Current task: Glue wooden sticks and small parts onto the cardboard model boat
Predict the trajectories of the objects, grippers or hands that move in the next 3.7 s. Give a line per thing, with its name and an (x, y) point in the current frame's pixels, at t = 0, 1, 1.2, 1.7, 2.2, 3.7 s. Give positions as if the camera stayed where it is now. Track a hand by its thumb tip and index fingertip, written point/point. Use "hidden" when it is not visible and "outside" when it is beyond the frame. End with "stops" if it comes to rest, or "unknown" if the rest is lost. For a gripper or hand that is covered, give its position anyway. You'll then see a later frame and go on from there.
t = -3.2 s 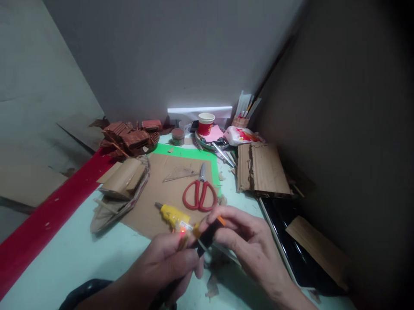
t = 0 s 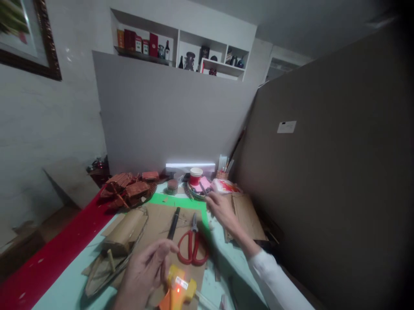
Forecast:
small wooden stick: (163, 269) (172, 254) (161, 284) outside outside outside
slim metal craft knife: hidden (199, 236) (211, 242) (208, 251) (213, 250) (216, 248)
left hand: (173, 240)/(177, 253) (170, 254)/(174, 263) (148, 299)/outside outside outside outside
right hand: (202, 199)/(203, 204) (205, 251)/(199, 261) (213, 243)/(207, 254) (209, 252)/(203, 260) (213, 250)/(210, 256) (214, 249)/(214, 258)

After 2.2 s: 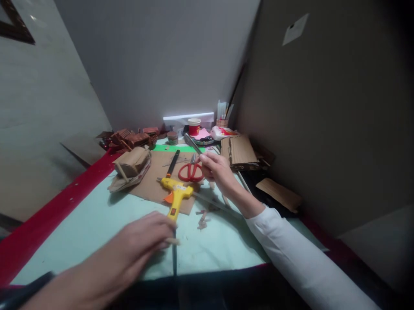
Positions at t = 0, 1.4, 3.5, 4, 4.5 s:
small wooden stick: (171, 241) (225, 229) (155, 171) (156, 171) (160, 172)
slim metal craft knife: (196, 148) (200, 144) hidden hidden (172, 173)
left hand: (158, 242)/(168, 252) (216, 236)/(228, 234) (154, 166)/(159, 179) (153, 167)/(161, 179) (155, 168)/(165, 183)

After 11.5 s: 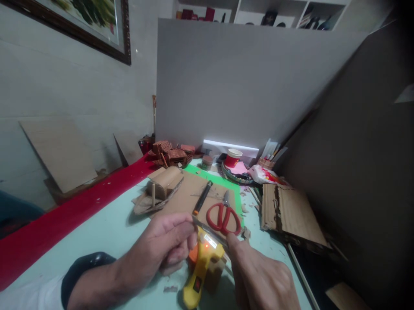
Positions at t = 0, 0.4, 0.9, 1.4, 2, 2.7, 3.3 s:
slim metal craft knife: (212, 232) (213, 230) (213, 231) (211, 231) (211, 231) (211, 232) (234, 218)
right hand: (237, 258)/(225, 237) (240, 256)/(225, 235) (240, 258)/(225, 236) (233, 256)/(223, 233) (231, 256)/(221, 236) (230, 257)/(221, 234) (230, 232)/(223, 228)

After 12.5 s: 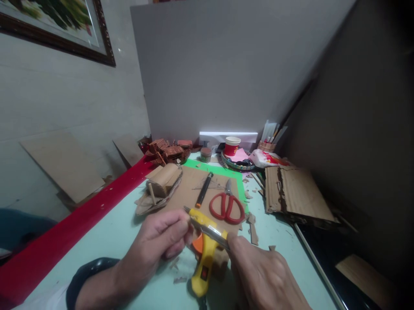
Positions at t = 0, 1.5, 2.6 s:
small wooden stick: (190, 224) (195, 231) (194, 230)
left hand: (189, 218)/(185, 245) (196, 225)/(192, 249) (192, 224)/(188, 251)
right hand: (244, 259)/(223, 250) (233, 256)/(216, 249) (240, 260)/(221, 257)

